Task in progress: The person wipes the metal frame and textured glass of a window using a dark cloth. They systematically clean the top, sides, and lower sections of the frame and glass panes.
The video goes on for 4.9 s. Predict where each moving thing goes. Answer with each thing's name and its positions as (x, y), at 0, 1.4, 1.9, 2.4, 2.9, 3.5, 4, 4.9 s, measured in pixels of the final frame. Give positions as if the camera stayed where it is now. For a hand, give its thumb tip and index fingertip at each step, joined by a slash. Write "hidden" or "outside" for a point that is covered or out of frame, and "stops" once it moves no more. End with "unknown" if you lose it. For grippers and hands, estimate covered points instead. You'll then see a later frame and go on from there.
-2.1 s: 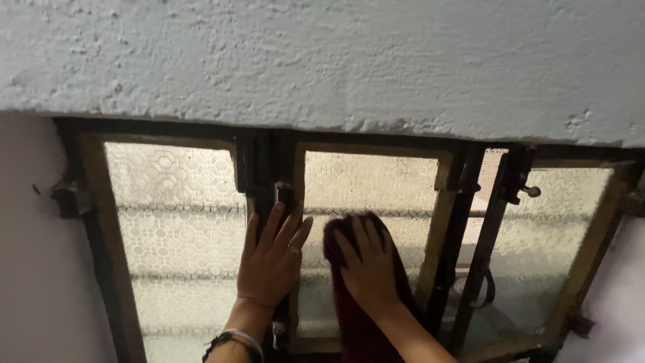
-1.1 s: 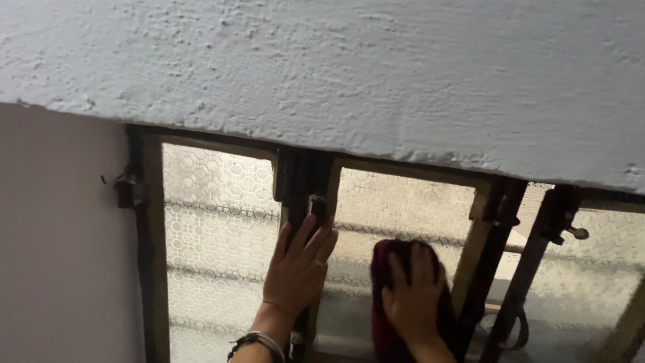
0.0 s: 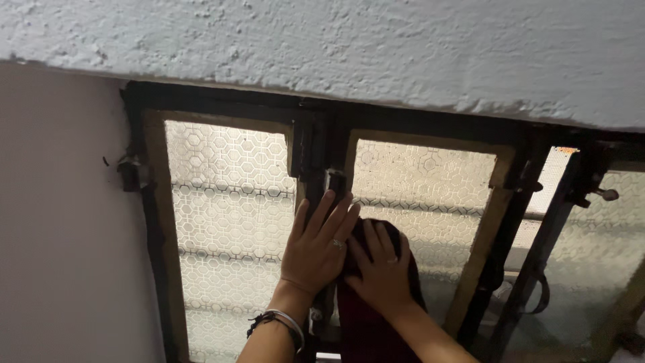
dark maroon cloth: (375, 292) (435, 300) (409, 253) (365, 308) (380, 343) outside outside (415, 308)
left hand: (343, 233)/(356, 203) (339, 233)/(353, 209) (338, 232)/(351, 204) (348, 234)/(353, 204) (343, 237)/(351, 212) (343, 235)/(349, 216) stops
right hand: (348, 278)/(351, 236) (417, 286)/(437, 257) (379, 203)/(397, 160) (335, 265)/(343, 239) (346, 321)/(330, 304) (425, 356)/(393, 335) (421, 354)/(409, 317) (403, 279)/(418, 246)

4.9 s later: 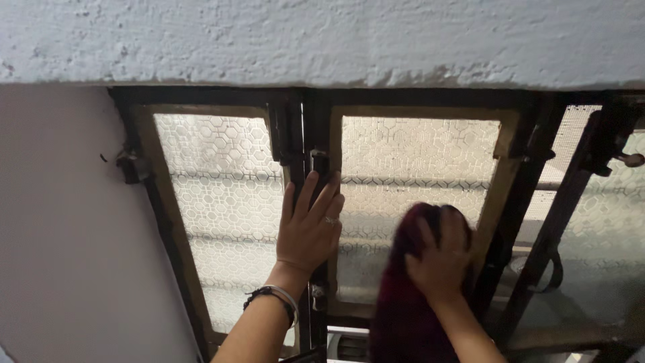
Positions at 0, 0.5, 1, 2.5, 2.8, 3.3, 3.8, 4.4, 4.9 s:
dark maroon cloth: (418, 282) (424, 294) (424, 232) (535, 253) (570, 257) (559, 251) (560, 251) (596, 231) (606, 215)
left hand: (335, 215)/(339, 196) (336, 216)/(340, 196) (334, 217)/(338, 197) (335, 216)/(332, 203) (390, 200)/(365, 173) (610, 175)/(512, 109) (566, 173)/(521, 121) (560, 169)/(519, 124) (554, 170)/(519, 130)
right hand: (407, 254)/(421, 220) (416, 297)/(431, 268) (434, 172)/(463, 139) (571, 228)/(624, 190) (603, 221)/(631, 185) (583, 228)/(599, 188) (591, 220)/(594, 179) outside (586, 182)/(626, 134)

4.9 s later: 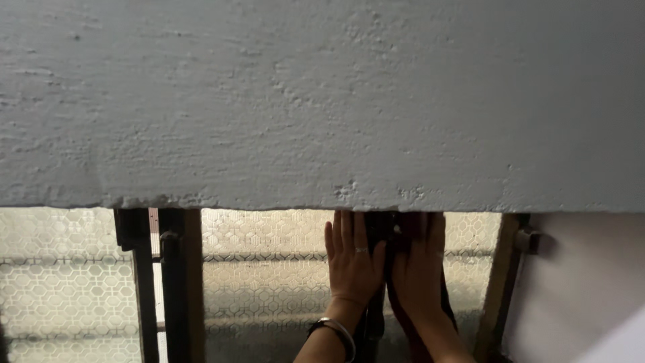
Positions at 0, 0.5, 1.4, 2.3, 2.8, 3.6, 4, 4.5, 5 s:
dark maroon cloth: (415, 277) (460, 288) (469, 326) (409, 313) (433, 294) (462, 345) (430, 290) (408, 341) (460, 342)
right hand: (403, 249)/(418, 213) (468, 226)/(479, 209) (473, 273)/(495, 253) (397, 283)/(416, 253) (436, 250)/(459, 224) (460, 332)/(472, 314) (415, 266)/(436, 242) (390, 317)/(405, 294) (465, 316)/(479, 307)

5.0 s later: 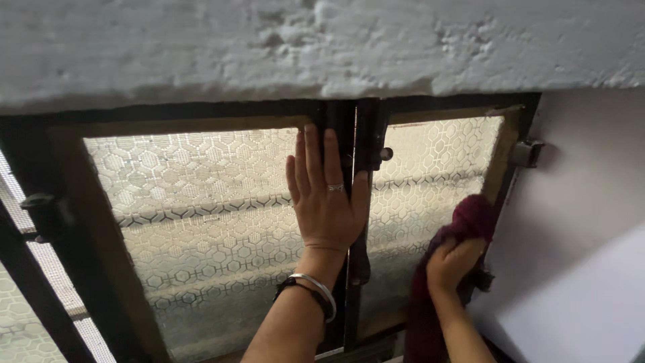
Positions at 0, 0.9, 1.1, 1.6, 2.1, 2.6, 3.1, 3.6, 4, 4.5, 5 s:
dark maroon cloth: (443, 267) (406, 250) (402, 277) (396, 304) (376, 259) (362, 282) (375, 325) (441, 307) (431, 321) (380, 331) (441, 310)
left hand: (361, 172)/(326, 132) (362, 173)/(326, 134) (362, 173)/(326, 134) (360, 170)/(325, 131) (365, 172)/(330, 134) (346, 219)/(349, 183) (376, 274)/(370, 246) stops
right hand: (448, 241)/(463, 231) (382, 222)/(393, 189) (377, 254)/(383, 229) (382, 275)/(389, 251) (369, 247)/(367, 216) (356, 273)/(378, 243) (357, 325)/(374, 295) (446, 289)/(461, 293) (428, 300)/(439, 298) (373, 324)/(381, 304) (431, 297)/(435, 299)

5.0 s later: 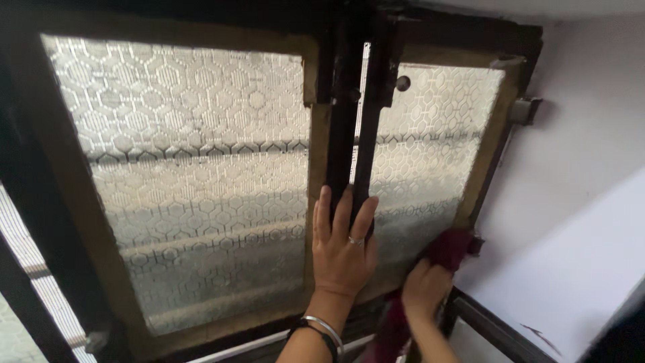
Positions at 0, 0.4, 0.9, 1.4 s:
dark maroon cloth: (428, 277) (436, 240) (390, 272) (378, 282)
right hand: (419, 264)/(422, 267) (432, 204)/(450, 183) (352, 257)/(379, 227) (341, 286)/(358, 261)

